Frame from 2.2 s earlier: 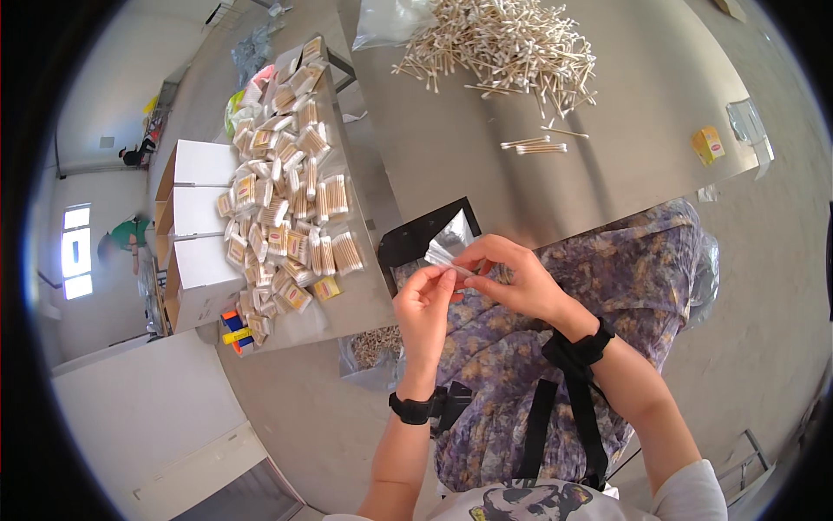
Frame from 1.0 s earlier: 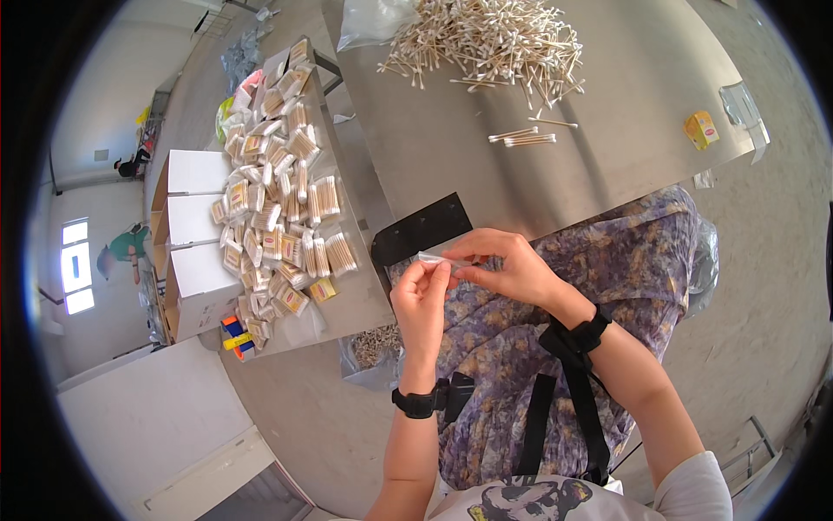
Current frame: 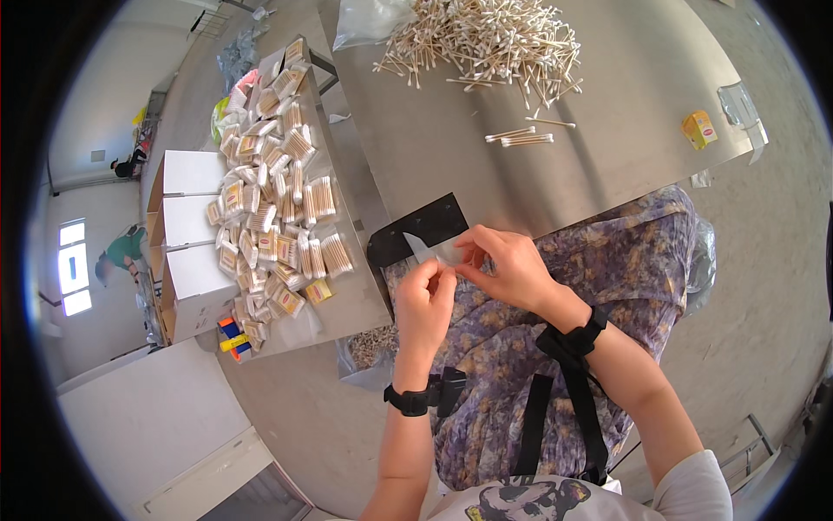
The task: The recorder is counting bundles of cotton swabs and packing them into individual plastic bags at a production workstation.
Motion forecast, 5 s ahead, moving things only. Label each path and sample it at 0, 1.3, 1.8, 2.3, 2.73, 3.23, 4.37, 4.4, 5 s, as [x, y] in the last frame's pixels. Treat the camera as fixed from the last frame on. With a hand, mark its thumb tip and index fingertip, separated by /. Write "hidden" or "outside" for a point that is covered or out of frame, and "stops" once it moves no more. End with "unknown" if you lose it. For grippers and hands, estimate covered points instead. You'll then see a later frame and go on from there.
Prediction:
small clear plastic bag: [433, 253] [399, 294] [360, 266] [354, 268] [357, 265] [352, 268] [433, 288] [434, 287] [440, 284]
left hand: [447, 266]/[443, 277] [421, 300]/[397, 272] [376, 270]/[352, 258] [376, 267]/[349, 254] [382, 260]/[359, 246] [375, 263]/[354, 252] [466, 298]/[434, 266] [466, 297]/[432, 263] [467, 298]/[434, 254]
right hand: [459, 268]/[463, 249] [453, 282]/[450, 269] [460, 266]/[458, 252] unknown

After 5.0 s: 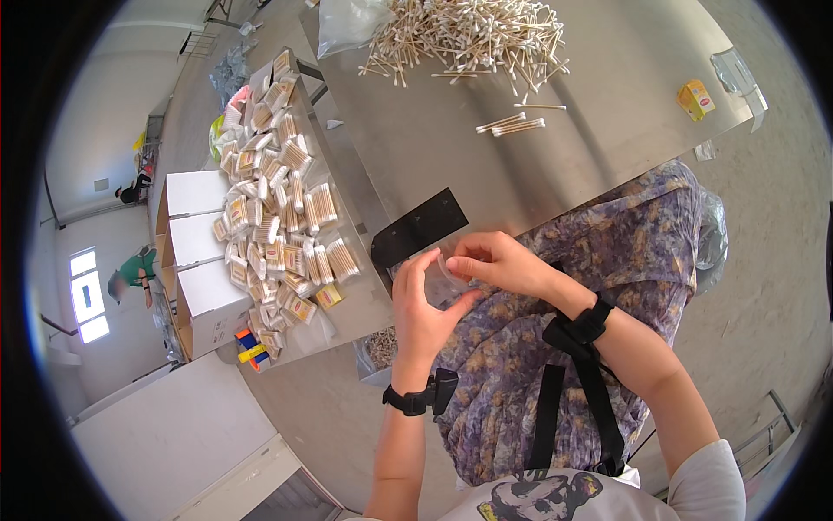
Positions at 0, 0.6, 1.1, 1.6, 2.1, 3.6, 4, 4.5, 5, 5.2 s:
small clear plastic bag: [444, 280] [442, 275] [444, 274] [441, 275] [442, 274] [401, 276] [364, 276] [370, 265] [374, 255] [377, 254]
right hand: [451, 268]/[460, 271] [460, 272]/[457, 270] [464, 272]/[461, 271] [466, 276]/[463, 270] [468, 279]/[462, 268] [461, 266]/[469, 259] stops

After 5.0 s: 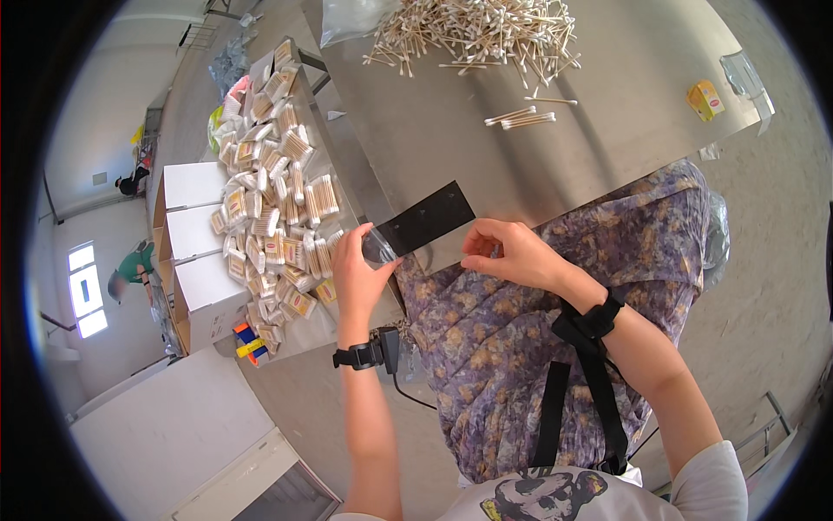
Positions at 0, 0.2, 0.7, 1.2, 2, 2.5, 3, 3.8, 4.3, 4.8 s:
small clear plastic bag: [376, 249] [379, 248] [387, 246] [403, 235] [395, 238] stops
main bundle of cotton swabs: [522, 117] [522, 117] [522, 117] [522, 117] [517, 113] [506, 127] [496, 142] [504, 163] [492, 172] [490, 176]
left hand: [394, 259]/[368, 227] [399, 262]/[376, 225] [404, 262]/[385, 210] [426, 253]/[402, 197] [513, 128]/[503, 88] [559, 90]/[544, 61] [493, 201]/[489, 172] [434, 194]/[405, 178] [429, 170]/[416, 151] [487, 210]/[466, 168]
right hand: [465, 263]/[471, 254] [465, 262]/[472, 254] [466, 263]/[472, 254] [468, 260]/[471, 253] [529, 151]/[518, 118] [524, 153]/[519, 141] [522, 179]/[516, 171] [515, 169]/[496, 149] [508, 173]/[492, 163] [511, 177]/[497, 166]

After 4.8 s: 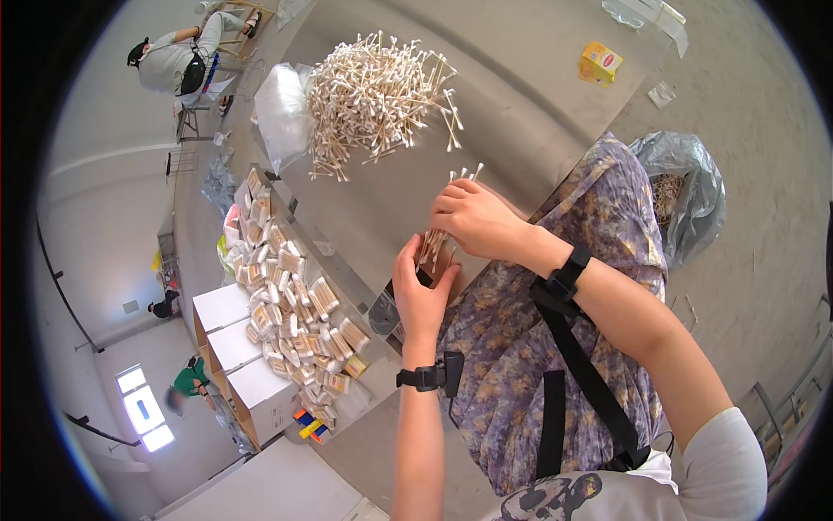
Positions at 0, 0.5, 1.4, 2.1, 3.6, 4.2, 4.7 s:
few loose cotton swabs: hidden hidden hidden hidden [444, 184] [442, 157] [442, 157]
left hand: [448, 265]/[416, 239] [427, 256]/[421, 252] [444, 253]/[429, 247] [447, 261]/[433, 251] [466, 242]/[409, 227] [482, 244]/[418, 232] [460, 247]/[402, 224]
right hand: [454, 231]/[439, 228] [460, 216]/[446, 213] [458, 222]/[441, 218] [461, 218]/[447, 214] [476, 195]/[458, 181] [464, 198]/[441, 182] [464, 195]/[442, 181]

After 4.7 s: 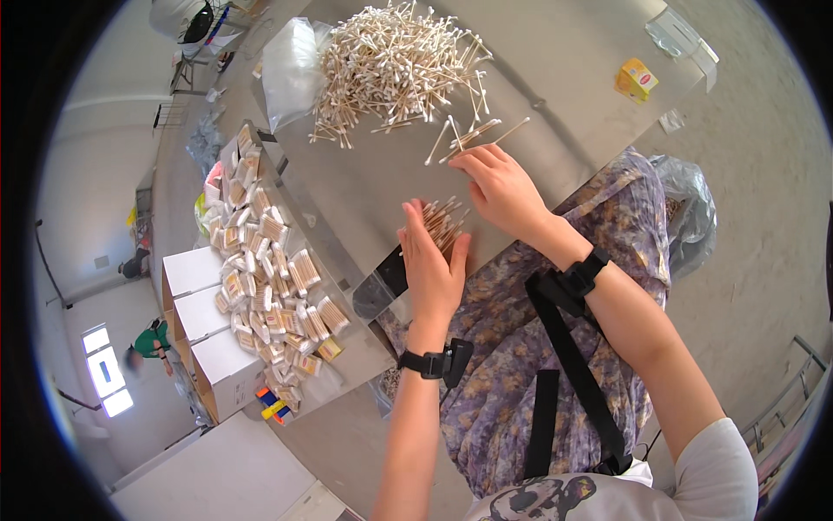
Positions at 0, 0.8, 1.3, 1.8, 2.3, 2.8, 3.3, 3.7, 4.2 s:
left hand: [465, 235]/[406, 203] [490, 243]/[426, 215] [428, 249]/[386, 223] [371, 272]/[368, 241] [378, 258]/[371, 233] [469, 267]/[401, 217] [383, 253]/[380, 222] [370, 248]/[373, 215] [505, 250]/[433, 219]
right hand: [476, 182]/[456, 164] [469, 189]/[451, 176] [463, 176]/[458, 167] [460, 182]/[453, 162] [445, 194]/[436, 174] unknown

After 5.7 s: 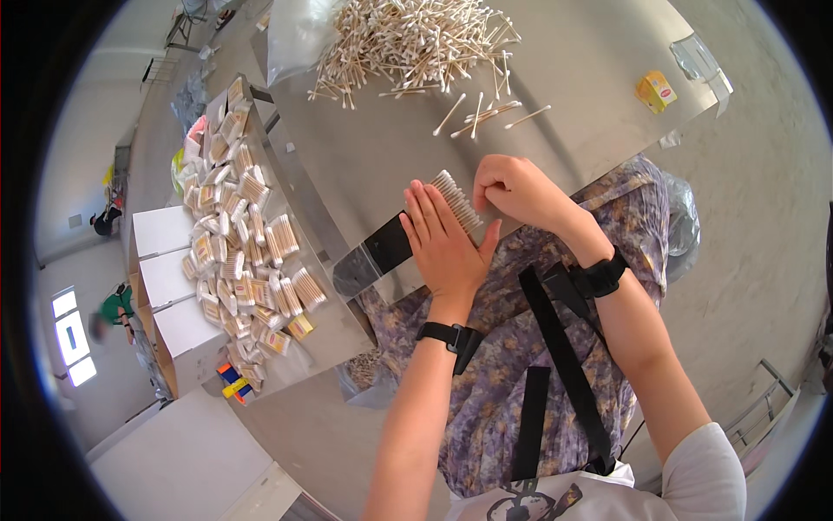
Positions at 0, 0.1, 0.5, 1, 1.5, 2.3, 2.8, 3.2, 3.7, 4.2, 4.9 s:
main bundle of cotton swabs: hidden [450, 204] [450, 204] [450, 203] hidden hidden hidden [452, 206] [456, 213] [461, 220] [449, 225]
small bunch of cotton swabs: hidden hidden hidden hidden hidden hidden hidden hidden [442, 178] [464, 142] [473, 137]
right hand: [492, 192]/[482, 200] [492, 201]/[489, 214] [493, 205]/[489, 216] [491, 200]/[486, 210] [490, 195]/[483, 204] [483, 185]/[474, 189] [480, 182]/[472, 185] [478, 186]/[470, 190] [454, 186]/[448, 185] [486, 144]/[482, 129] [446, 181]/[428, 160]

